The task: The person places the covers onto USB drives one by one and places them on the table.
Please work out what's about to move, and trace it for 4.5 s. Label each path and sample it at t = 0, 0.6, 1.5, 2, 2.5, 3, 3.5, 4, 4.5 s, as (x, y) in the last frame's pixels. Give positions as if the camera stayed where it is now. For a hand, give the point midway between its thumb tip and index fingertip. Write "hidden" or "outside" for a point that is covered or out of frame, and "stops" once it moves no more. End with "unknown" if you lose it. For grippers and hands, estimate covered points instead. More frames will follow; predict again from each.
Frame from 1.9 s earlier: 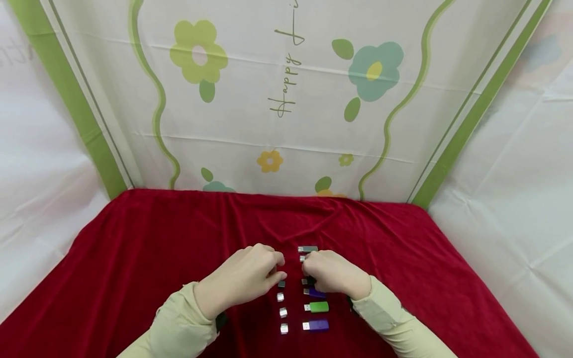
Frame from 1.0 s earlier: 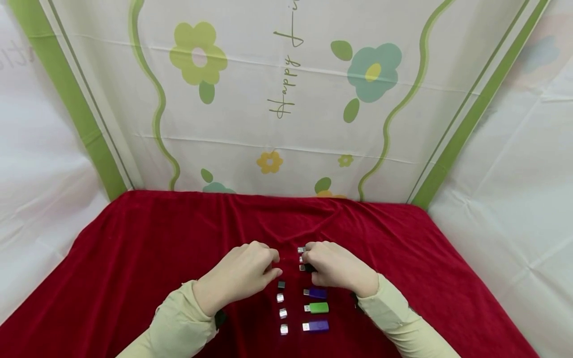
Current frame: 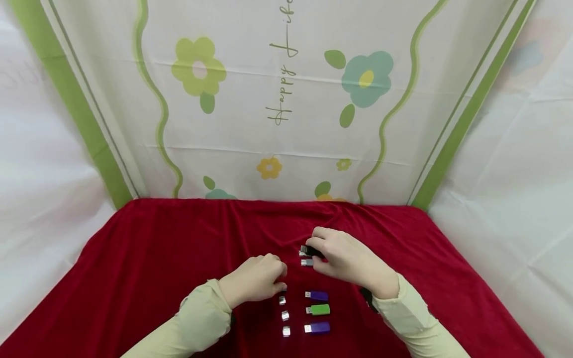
black USB cap: (282, 285) (284, 286) (285, 286) (285, 271) (269, 242) (262, 247) (258, 247) (263, 248) (274, 258)
left hand: (280, 290) (282, 295) (282, 295) (282, 278) (266, 252) (256, 257) (253, 258) (259, 256) (268, 264)
right hand: (316, 259) (310, 255) (309, 254) (311, 252) (314, 249) (319, 246) (317, 247) (312, 249) (304, 259)

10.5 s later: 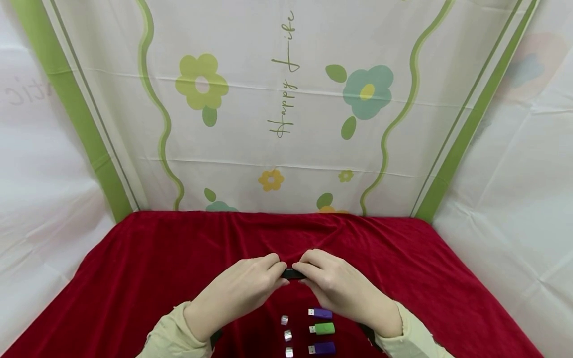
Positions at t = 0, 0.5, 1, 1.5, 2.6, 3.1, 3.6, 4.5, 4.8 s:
black USB drive: (295, 274) (298, 275) (309, 279) (311, 286) (312, 292) stops
black USB cap: (286, 273) (287, 275) (300, 279) (304, 287) (306, 291) stops
left hand: (280, 285) (279, 285) (276, 291) (274, 293) (274, 300) stops
right hand: (296, 280) (297, 283) (311, 283) (320, 291) (324, 318) (324, 317) (324, 310) stops

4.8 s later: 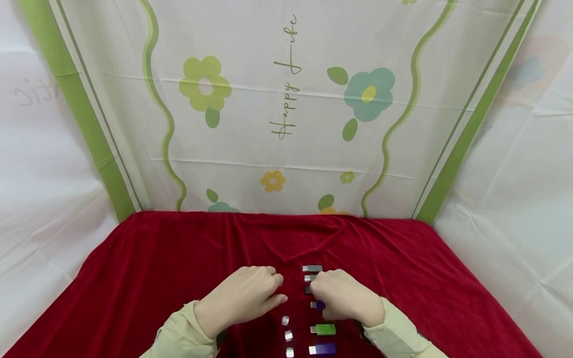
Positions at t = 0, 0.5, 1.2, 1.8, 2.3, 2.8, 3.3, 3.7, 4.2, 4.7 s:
purple USB drive: (320, 305) (326, 291) (328, 284) (328, 285) (327, 286) (327, 286) (327, 286) (327, 286) (328, 285) (328, 265)
clear USB cap: (286, 320) (286, 320) (286, 320) hidden hidden hidden hidden hidden hidden (290, 267)
left hand: (276, 301) (275, 302) (284, 322) (282, 325) (282, 324) (283, 323) (284, 322) (283, 316) (280, 300) (291, 269)
right hand: (329, 308) (335, 295) (335, 288) (334, 289) (334, 290) (334, 291) (334, 290) (333, 291) (335, 289) (330, 270)

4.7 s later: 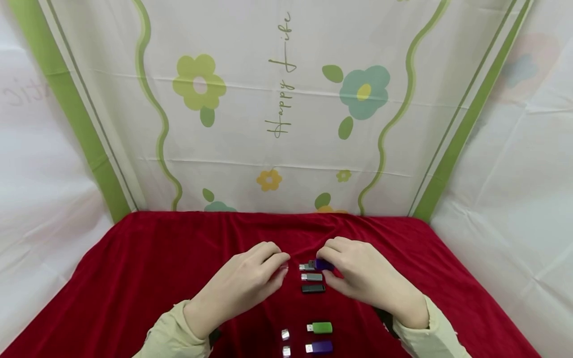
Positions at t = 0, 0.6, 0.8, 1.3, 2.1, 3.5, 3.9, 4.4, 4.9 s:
purple USB drive: (321, 265) (319, 263) (318, 263) (318, 261) (311, 264) (308, 271) stops
clear USB cap: (284, 266) (289, 266) (290, 267) (288, 266) (292, 266) (297, 270) stops
left hand: (285, 269) (290, 268) (290, 270) (290, 270) (292, 270) stops
right hand: (324, 269) (321, 267) (321, 266) (320, 264) (314, 267) (309, 275) stops

